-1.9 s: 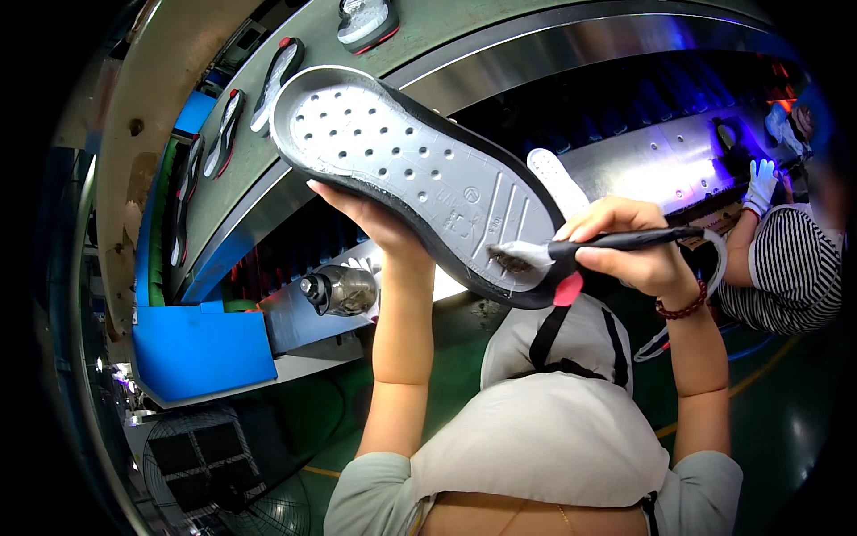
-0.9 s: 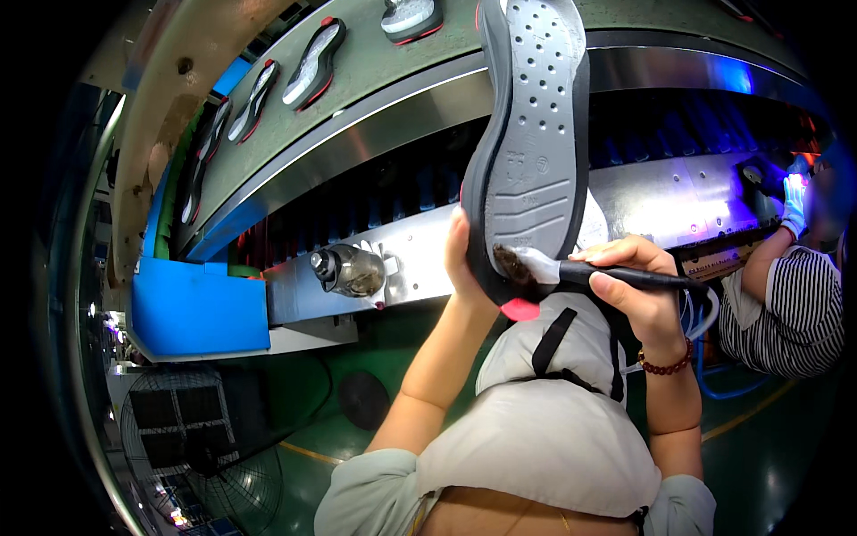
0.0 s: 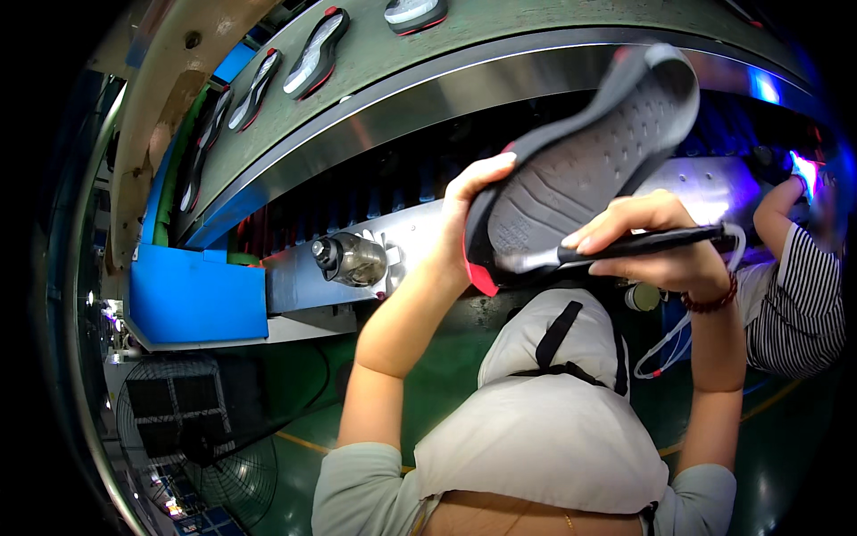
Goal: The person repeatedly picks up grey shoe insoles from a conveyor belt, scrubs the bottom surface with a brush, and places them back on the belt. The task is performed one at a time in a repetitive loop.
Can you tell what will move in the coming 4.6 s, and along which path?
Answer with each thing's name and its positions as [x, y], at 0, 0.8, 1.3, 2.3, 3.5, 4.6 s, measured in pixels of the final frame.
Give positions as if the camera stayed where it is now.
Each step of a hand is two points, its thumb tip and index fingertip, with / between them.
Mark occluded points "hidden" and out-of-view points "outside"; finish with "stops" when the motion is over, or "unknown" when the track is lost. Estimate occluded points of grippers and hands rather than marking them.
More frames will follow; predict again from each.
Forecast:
black-handled brush with tube: [603, 249] [655, 244] [647, 251] [625, 237] [634, 250] [630, 236]
grey shoe sole with black rim and red tip: [583, 172] [566, 235] [508, 190] [538, 208] [488, 129] [602, 165]
left hand: [500, 156]/[548, 157] [490, 211]/[523, 206] [444, 182]/[497, 169] [470, 190]/[539, 180] [398, 142]/[495, 87] [536, 165]/[562, 163]
right hand: [596, 269]/[589, 250] [637, 271]/[625, 258] [633, 271]/[630, 242] [599, 244]/[593, 230] [627, 276]/[622, 253] [627, 258]/[613, 241]

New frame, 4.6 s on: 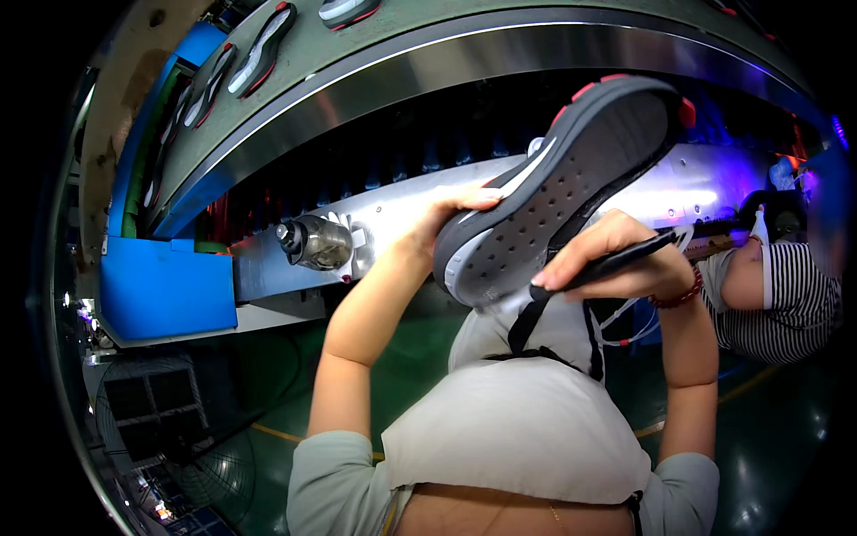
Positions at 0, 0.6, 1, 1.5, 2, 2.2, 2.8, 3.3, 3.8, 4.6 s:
black-handled brush with tube: [578, 275] [588, 263] [605, 243] [574, 201] [637, 238] [651, 244] [643, 237] [642, 248] [671, 237] [628, 200]
grey shoe sole with black rim and red tip: [560, 192] [512, 248] [496, 242] [513, 208] [498, 187] [454, 25] outside stops
grey shoe sole with black rim and red tip: outside outside outside outside outside outside outside outside [605, 23] [520, 191]
left hand: [486, 191]/[520, 180] [490, 220]/[491, 220] [432, 219]/[439, 214] [460, 198]/[491, 200] [431, 180]/[467, 180] [384, 36]/[445, 23] outside outside [505, 66]/[522, 61] [455, 153]/[516, 149]
right hand: [573, 296]/[559, 279] [576, 285]/[562, 278] [596, 262]/[583, 249] [570, 207]/[561, 194] [644, 250]/[638, 233] [662, 249]/[659, 237] [648, 242]/[649, 235] [648, 251]/[647, 243] [674, 241]/[678, 230] [627, 201]/[619, 185]

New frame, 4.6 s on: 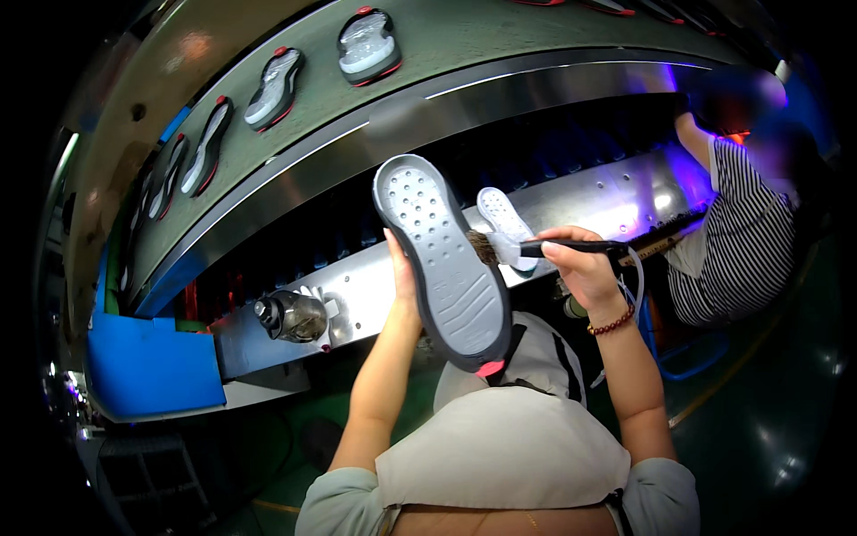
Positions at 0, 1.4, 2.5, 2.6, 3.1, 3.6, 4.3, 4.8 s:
black-handled brush with tube: [549, 248] [487, 224] [508, 267] [516, 277] [527, 271] [526, 261] [491, 274] [486, 264]
grey shoe sole with black rim and red tip: [442, 263] [437, 261] [408, 230] [401, 227] [392, 206] [388, 218] [409, 153] [397, 155]
left hand: [385, 231]/[442, 216] [365, 250]/[419, 214] [328, 236]/[385, 187] [321, 234]/[376, 182] [305, 208]/[364, 157] [297, 217]/[352, 170] [345, 243]/[414, 192] [348, 215]/[389, 184]
right hand: [548, 249]/[539, 234] [472, 245]/[463, 232] [500, 281]/[492, 266] [511, 280]/[502, 264] [522, 286]/[517, 272] [521, 287]/[512, 269] [489, 287]/[485, 272] [478, 287]/[475, 270]

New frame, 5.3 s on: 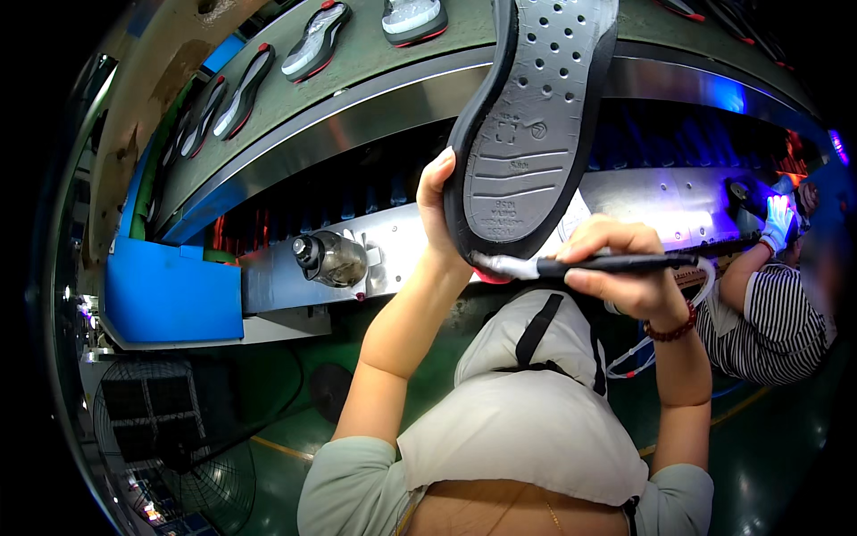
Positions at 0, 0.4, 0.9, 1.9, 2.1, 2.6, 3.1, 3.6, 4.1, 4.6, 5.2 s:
black-handled brush with tube: [578, 267] [619, 291] [621, 283] [627, 255] [628, 223] [618, 254] [608, 286] [610, 294] [625, 314] [613, 290] [623, 309]
grey shoe sole with black rim and red tip: [533, 121] [583, 221] [567, 243] [564, 252] [574, 262] [548, 258] [552, 237] [508, 181] [502, 169] [539, 173] [581, 248]
left hand: [445, 158]/[488, 139] [521, 189]/[548, 197] [514, 230]/[539, 229] [513, 204]/[579, 221] [519, 214]/[583, 225] [493, 217]/[565, 224] [484, 203]/[556, 205] [423, 180]/[498, 134] [408, 170]/[475, 122] [446, 178]/[528, 163] [540, 213]/[563, 229]
right hand: [573, 286]/[567, 269] [602, 311]/[590, 297] [616, 300]/[603, 289] [622, 255]/[623, 239] [608, 222]/[612, 206] [603, 263]/[602, 253] [593, 299]/[589, 281] [598, 313]/[599, 296] [621, 323]/[620, 305] [619, 298]/[615, 281] [615, 332]/[605, 318]

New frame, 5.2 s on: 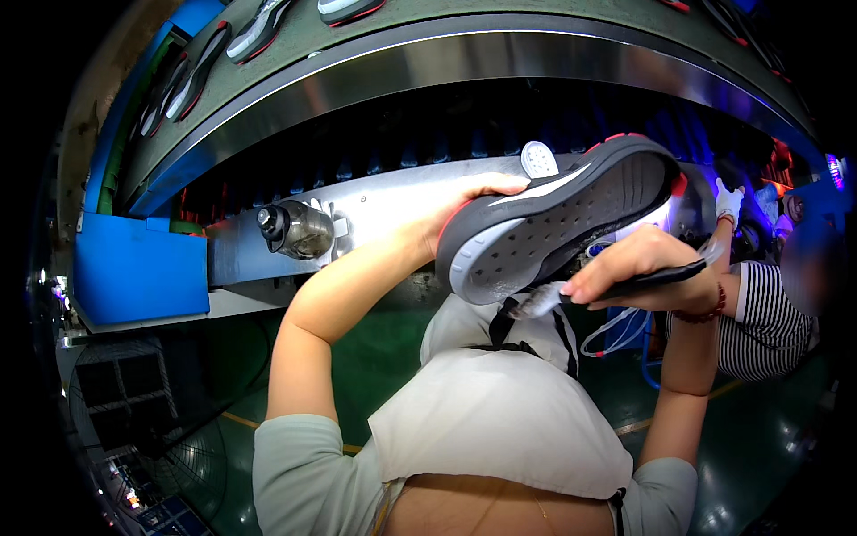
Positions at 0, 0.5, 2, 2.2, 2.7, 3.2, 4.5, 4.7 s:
black-handled brush with tube: [605, 287] [608, 265] [515, 176] [511, 166] [501, 170] [542, 206] [673, 249] [674, 245]
grey shoe sole with black rim and red tip: [560, 218] [529, 241] [481, 192] [463, 195] [450, 204] [441, 202] outside outside
left hand: [517, 177]/[542, 198] [486, 196]/[511, 216] [441, 182]/[476, 194] [428, 189]/[459, 198] [403, 206]/[444, 207] [390, 200]/[431, 201] outside outside
right hand: [596, 311]/[585, 296] [606, 293]/[595, 278] [481, 180]/[494, 198] [484, 160]/[495, 180] [483, 174]/[494, 161] [545, 196]/[523, 196] [701, 268]/[681, 251] [703, 264]/[682, 247]

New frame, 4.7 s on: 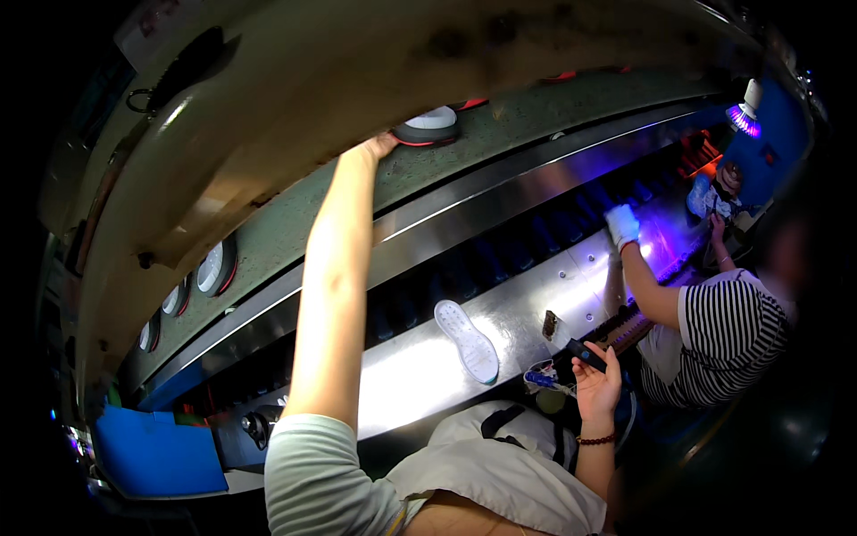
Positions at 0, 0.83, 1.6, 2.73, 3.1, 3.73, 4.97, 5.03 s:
black-handled brush with tube: [577, 348] [566, 354] [505, 346] [393, 370] [405, 427] [414, 439] [447, 458] [447, 431]
grey shoe sole with black rim and red tip: hidden hidden [285, 276] [394, 406] [395, 401] [405, 410] [347, 376] [348, 370]
left hand: [384, 104]/[401, 102] [314, 118]/[318, 118] [271, 322]/[286, 312] [328, 385]/[379, 369] [337, 389]/[387, 362] [324, 388]/[377, 355] [260, 372]/[293, 325] [260, 367]/[288, 323]
right hand: [614, 349]/[587, 345] [606, 350]/[578, 350] [507, 352]/[505, 335] [387, 373]/[384, 362] [399, 432]/[395, 424] [408, 452]/[397, 439] [447, 461]/[438, 453] [446, 444]/[440, 434]

